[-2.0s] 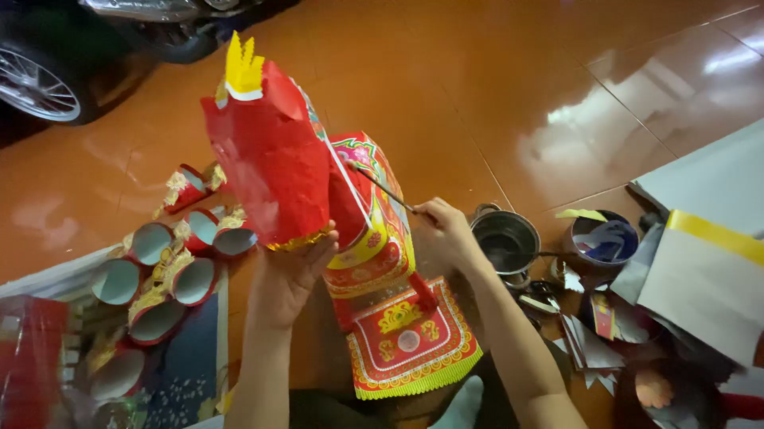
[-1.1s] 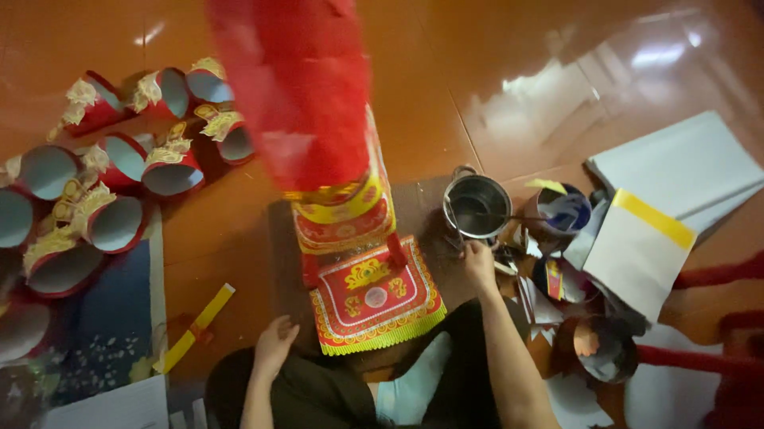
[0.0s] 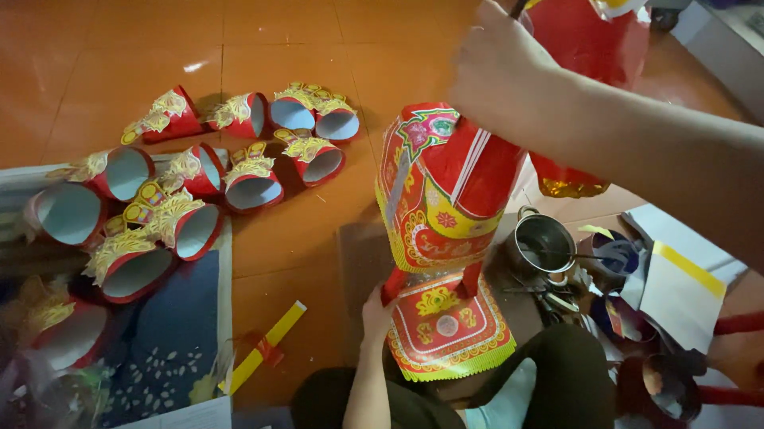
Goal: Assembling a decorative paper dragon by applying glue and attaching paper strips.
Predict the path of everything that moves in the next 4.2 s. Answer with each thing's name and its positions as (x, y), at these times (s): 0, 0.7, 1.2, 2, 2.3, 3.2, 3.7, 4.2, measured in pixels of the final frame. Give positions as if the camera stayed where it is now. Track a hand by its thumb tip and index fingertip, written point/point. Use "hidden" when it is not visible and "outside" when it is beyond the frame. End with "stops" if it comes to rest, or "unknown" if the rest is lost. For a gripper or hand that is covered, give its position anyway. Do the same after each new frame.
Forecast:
long-handled glue brush: (518, 8) outside (675, 109) (683, 91) (738, 117) (673, 127) (655, 107) (559, 263)
left hand: (397, 297)/(384, 280) (402, 298)/(391, 285) (433, 277)/(435, 266) (559, 181)/(558, 158) (581, 177)/(565, 150) (557, 172)/(532, 145) (564, 176)/(536, 146) (401, 288)/(390, 264)
right hand: (487, 119)/(484, 103) (480, 100)/(478, 100) (742, 122)/(695, 108) outside/(736, 94) outside/(751, 131) (705, 151)/(695, 145) (692, 133)/(683, 121) (567, 269)/(562, 262)

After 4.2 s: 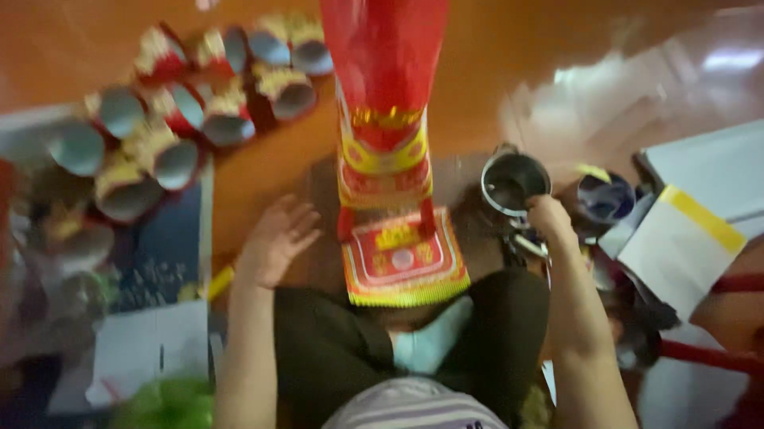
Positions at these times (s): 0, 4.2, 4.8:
shiny blue foil strip: (0, 0) outside (216, 349)
left hand: (287, 219)/(290, 198) (170, 418)/(168, 424) (264, 319)/(271, 316)
right hand: (527, 213)/(525, 206) (457, 294)/(448, 284) (344, 308)/(339, 308)

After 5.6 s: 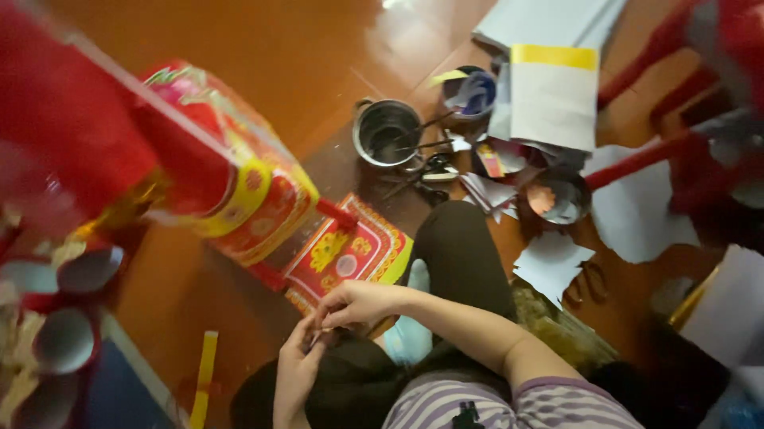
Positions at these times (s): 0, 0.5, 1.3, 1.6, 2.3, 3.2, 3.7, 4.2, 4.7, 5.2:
shiny blue foil strip: (320, 330) (331, 299) (304, 286) (317, 295) (308, 256) (189, 175) (184, 162) (209, 161) (188, 193) (182, 199)
left hand: (331, 336)/(326, 310) (297, 320)/(307, 320) (283, 324)/(290, 330) (304, 336)/(322, 347) (292, 297)/(299, 305) outside outside (24, 241)/(38, 234) (84, 156)/(94, 149) (71, 161)/(81, 139)
right hand: (323, 327)/(320, 331) (380, 250)/(377, 254) (356, 203)/(351, 203) (354, 194)/(345, 185) (322, 228)/(319, 228) (377, 16)/(382, 21) (352, 7)/(357, 9) (289, 28)/(289, 22) (172, 92)/(168, 85) (172, 104)/(169, 90)

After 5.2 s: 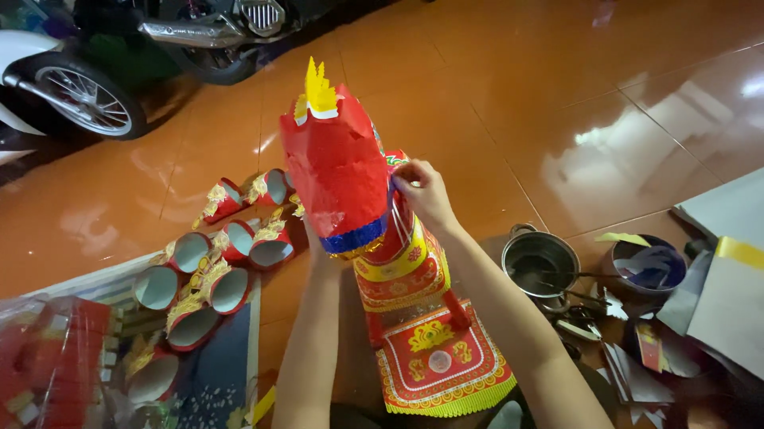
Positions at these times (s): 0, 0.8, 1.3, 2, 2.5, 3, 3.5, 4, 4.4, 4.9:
left hand: (318, 189)/(329, 178) (323, 213)/(346, 205) (329, 214)/(343, 203) (319, 210)/(349, 197) (305, 205)/(333, 184) (263, 315)/(274, 313) outside outside outside outside
right hand: (392, 179)/(395, 171) (409, 188)/(393, 180) (401, 198)/(384, 177) (404, 198)/(372, 186) (418, 187)/(393, 193) (458, 308)/(460, 303) outside outside stops

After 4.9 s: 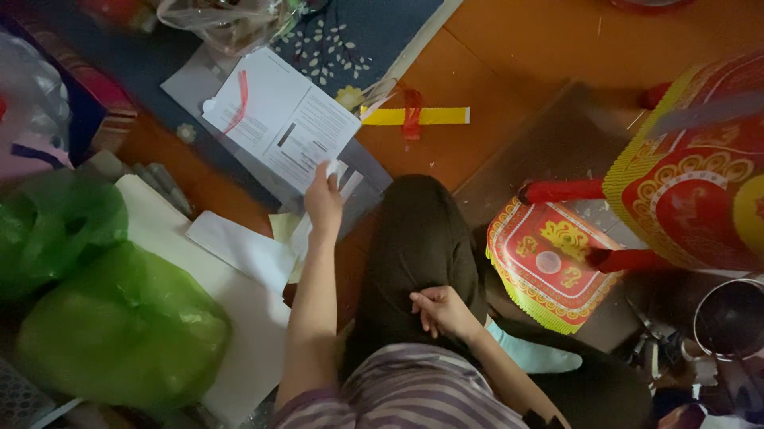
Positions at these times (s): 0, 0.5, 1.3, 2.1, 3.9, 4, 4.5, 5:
white fringed paper tassel: (333, 173) (340, 192) (372, 187) (566, 308) (717, 294) (749, 303) outside outside
white fringed paper tassel: hidden hidden (312, 215) (312, 213) hidden (629, 239) outside outside
left hand: (330, 174)/(329, 170) (336, 175)/(313, 163) (380, 196)/(376, 176) (351, 167)/(350, 172) (699, 264)/(647, 230) (681, 254)/(635, 224) outside outside
right hand: (412, 297)/(414, 314) (413, 297)/(413, 314) (424, 284)/(421, 283) (608, 301)/(608, 299) (731, 296)/(731, 288) (762, 307)/(760, 297) outside outside

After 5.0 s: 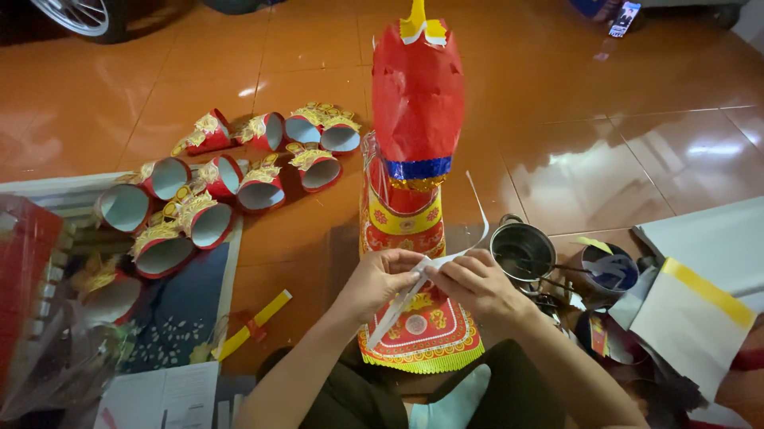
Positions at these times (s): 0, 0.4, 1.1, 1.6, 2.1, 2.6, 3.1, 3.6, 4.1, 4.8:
white fringed paper tassel: (468, 244) (438, 252) (472, 282) (447, 219) (442, 210) (423, 198) (431, 204) (433, 205) (434, 209) (419, 201)
white fringed paper tassel: (396, 307) (401, 298) (380, 275) (377, 157) (382, 172) (385, 190) (398, 213) (406, 218) (401, 223) (374, 226)
left hand: (422, 277)/(426, 256) (423, 276)/(428, 256) (394, 239)/(390, 217) (380, 171)/(369, 151) (390, 182)/(380, 150) (386, 188)/(376, 148) (382, 184)/(374, 145) (391, 188)/(380, 146) (386, 187)/(378, 147) (337, 243)/(327, 221)
right hand: (430, 277)/(425, 274) (443, 262)/(436, 257) (460, 236)/(455, 231) (456, 159)/(455, 153) (454, 162)/(455, 149) (455, 153)/(451, 142) (451, 167)/(456, 146) (463, 181)/(449, 155) (461, 185)/(445, 161) (464, 287)/(464, 282)

